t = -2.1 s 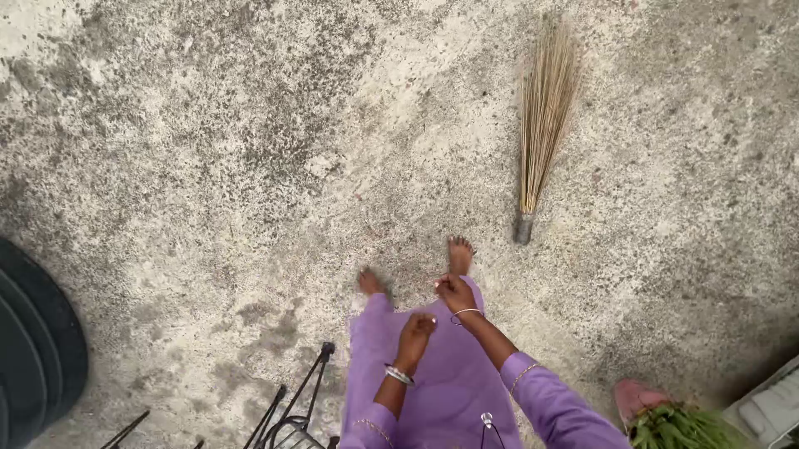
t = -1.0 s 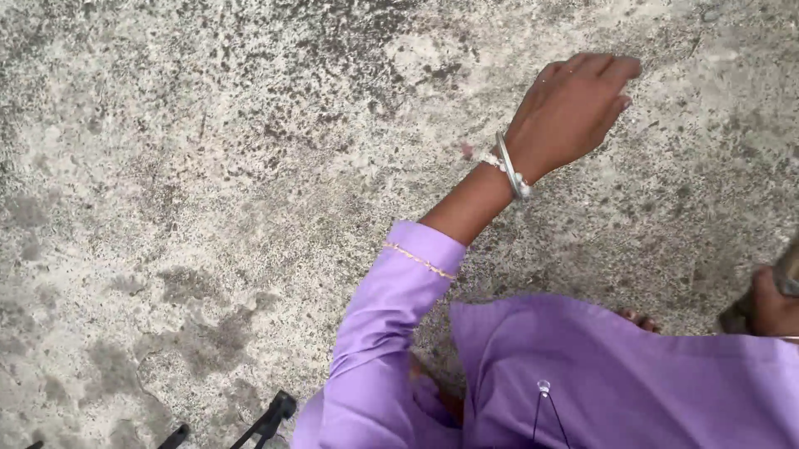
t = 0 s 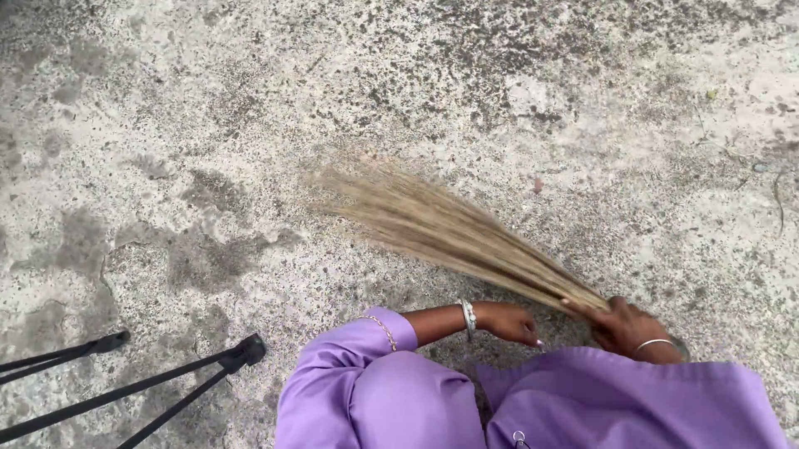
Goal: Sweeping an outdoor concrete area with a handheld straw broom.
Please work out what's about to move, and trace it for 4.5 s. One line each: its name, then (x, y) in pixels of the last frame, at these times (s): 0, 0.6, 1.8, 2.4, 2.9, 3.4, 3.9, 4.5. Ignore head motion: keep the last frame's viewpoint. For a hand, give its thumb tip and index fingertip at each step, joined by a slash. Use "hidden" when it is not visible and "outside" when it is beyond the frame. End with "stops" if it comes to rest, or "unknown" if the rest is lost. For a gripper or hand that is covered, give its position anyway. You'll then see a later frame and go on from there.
straw hand broom: (481, 247) (443, 161) (294, 164) (260, 127) (328, 144) (270, 197) (314, 162) (490, 119)
left hand: (537, 343)/(519, 340) (507, 240)/(509, 232) (368, 208)/(323, 197) (344, 165)/(303, 153) (395, 200)/(349, 173) (380, 235)/(326, 224) (405, 252)/(353, 219) (490, 241)/(455, 191)
right hand: (592, 330)/(574, 296) (522, 307)/(547, 230) (372, 244)/(363, 254) (342, 191)/(334, 204) (396, 231)/(389, 238) (398, 264)/(392, 264) (416, 282)/(411, 268) (489, 207)/(487, 201)

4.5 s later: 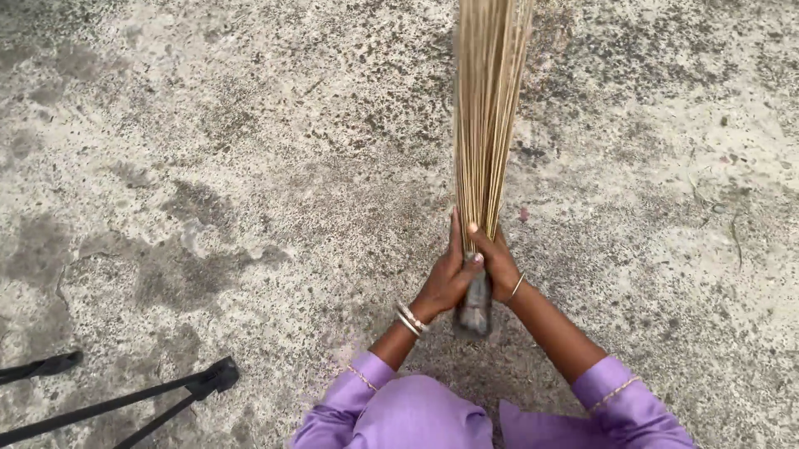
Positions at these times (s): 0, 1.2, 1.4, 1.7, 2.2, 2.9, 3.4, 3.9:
straw hand broom: (484, 143) (690, 222) (622, 276) (754, 262) (794, 400) (695, 416) (693, 335) (662, 249)
left hand: (482, 258)/(448, 210) (642, 254)/(635, 236) (618, 268)/(615, 258) (591, 286)/(582, 269) (661, 370)/(608, 367) (538, 312)/(539, 304) (543, 341)/(546, 318) (527, 291)/(525, 268)
right hand: (480, 226)/(476, 222) (702, 324)/(711, 292) (668, 369)/(671, 333) (737, 359)/(769, 337) (687, 373)/(732, 412) (598, 335)/(619, 378) (619, 326)/(654, 353) (596, 256)/(637, 273)

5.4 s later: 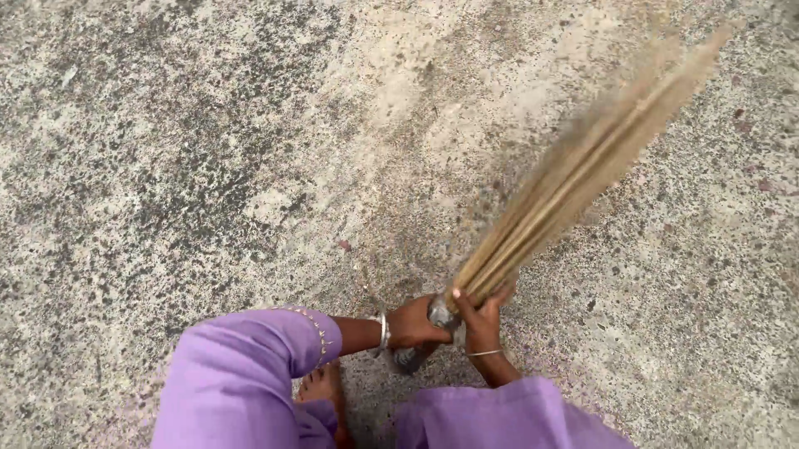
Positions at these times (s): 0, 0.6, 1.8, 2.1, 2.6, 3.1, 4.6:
straw hand broom: (556, 200) (540, 187) (757, 337) (559, 165) (496, 192) (487, 225) (700, 292)
left hand: (449, 340)/(447, 313) (523, 346)/(525, 335) (552, 290)/(540, 309) (539, 265)/(535, 289) (490, 288)/(477, 305) (450, 334)/(440, 327) (521, 335)/(517, 318)
right hand: (459, 291)/(519, 272) (517, 300)/(574, 256) (641, 308)/(705, 337) (549, 244)/(596, 198) (476, 264)/(517, 221) (446, 287)/(492, 256) (597, 298)/(661, 313)

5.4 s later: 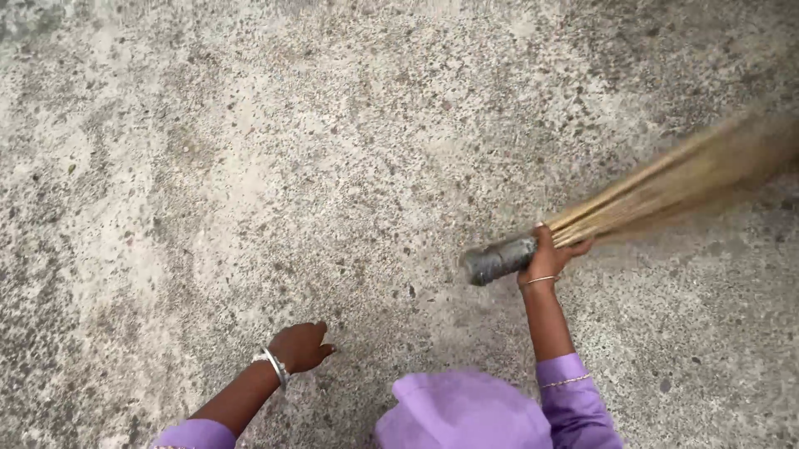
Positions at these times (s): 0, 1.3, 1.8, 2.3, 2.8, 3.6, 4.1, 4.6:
straw hand broom: (630, 203) (641, 219) (717, 348) (783, 304) (591, 218) (585, 141) (542, 133) (460, 126)
left hand: (338, 350)/(323, 338) (570, 290)/(551, 301) (548, 408)/(546, 404) (677, 379)/(667, 374) (556, 335)/(548, 322) (537, 212)/(539, 221) (502, 239)/(503, 239) (479, 234)/(478, 229)
right hand: (525, 234)/(580, 227) (565, 265)/(621, 249) (594, 371)/(670, 393) (689, 329)/(756, 341) (544, 286)/(593, 262) (530, 182)/(584, 159) (493, 205)/(530, 174) (457, 207)/(472, 159)

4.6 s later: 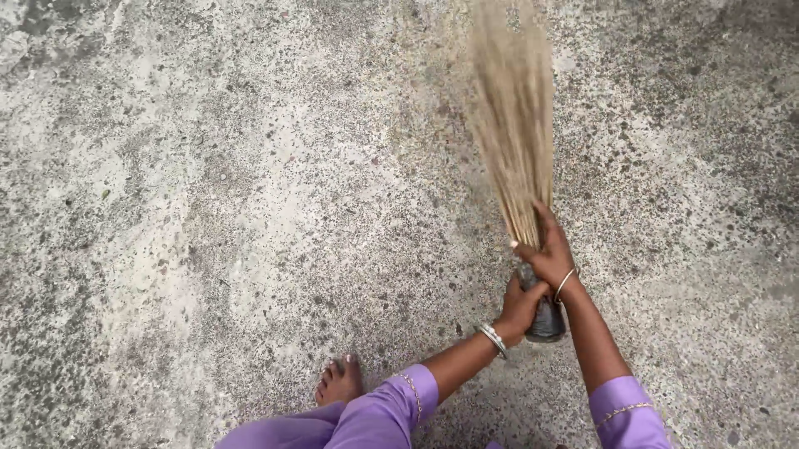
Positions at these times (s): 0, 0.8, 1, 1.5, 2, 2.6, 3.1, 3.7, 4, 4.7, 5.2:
straw hand broom: (521, 168) (506, 196) (408, 211) (394, 199) (386, 162) (303, 180) (304, 211) (246, 238) (283, 182) (284, 194) (273, 192)
left hand: (541, 279)/(538, 273) (444, 290)/(444, 288) (410, 312)/(413, 314) (393, 300)/(395, 300) (373, 257)/(374, 259) (339, 272)/(341, 268) (321, 315)/(322, 305) (308, 330)/(310, 323) (313, 298)/(318, 289) (294, 310)/(301, 307) (298, 296)/(303, 291)
right hand: (514, 250)/(532, 201) (441, 242)/(488, 223) (391, 280)/(419, 243) (377, 263)/(400, 227) (362, 221)/(388, 190) (312, 249)/(324, 211) (296, 281)/(315, 244) (267, 309)/(273, 262) (280, 266)/(311, 223) (273, 274)/(302, 230) (278, 264)/(294, 217)

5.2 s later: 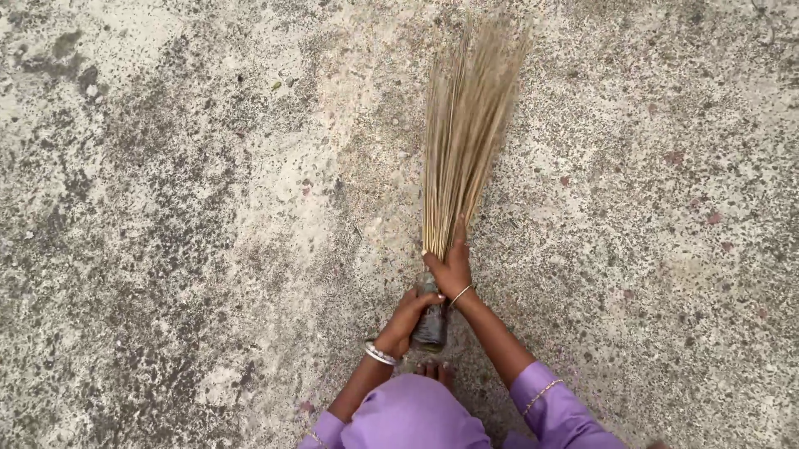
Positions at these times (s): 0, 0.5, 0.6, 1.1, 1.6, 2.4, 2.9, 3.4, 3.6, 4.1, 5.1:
straw hand broom: (456, 181) (576, 206) (549, 194) (762, 257) outside outside outside outside outside outside outside
left hand: (437, 301)/(439, 295) (482, 297)/(486, 294) (491, 300)/(492, 300) (597, 286)/(572, 270) (781, 218)/(740, 227) outside outside outside outside outside outside
right hand: (426, 255)/(463, 215) (494, 259)/(554, 250) (493, 256)/(552, 239) (615, 257)/(679, 282) (739, 164)/outside outside outside outside outside outside outside

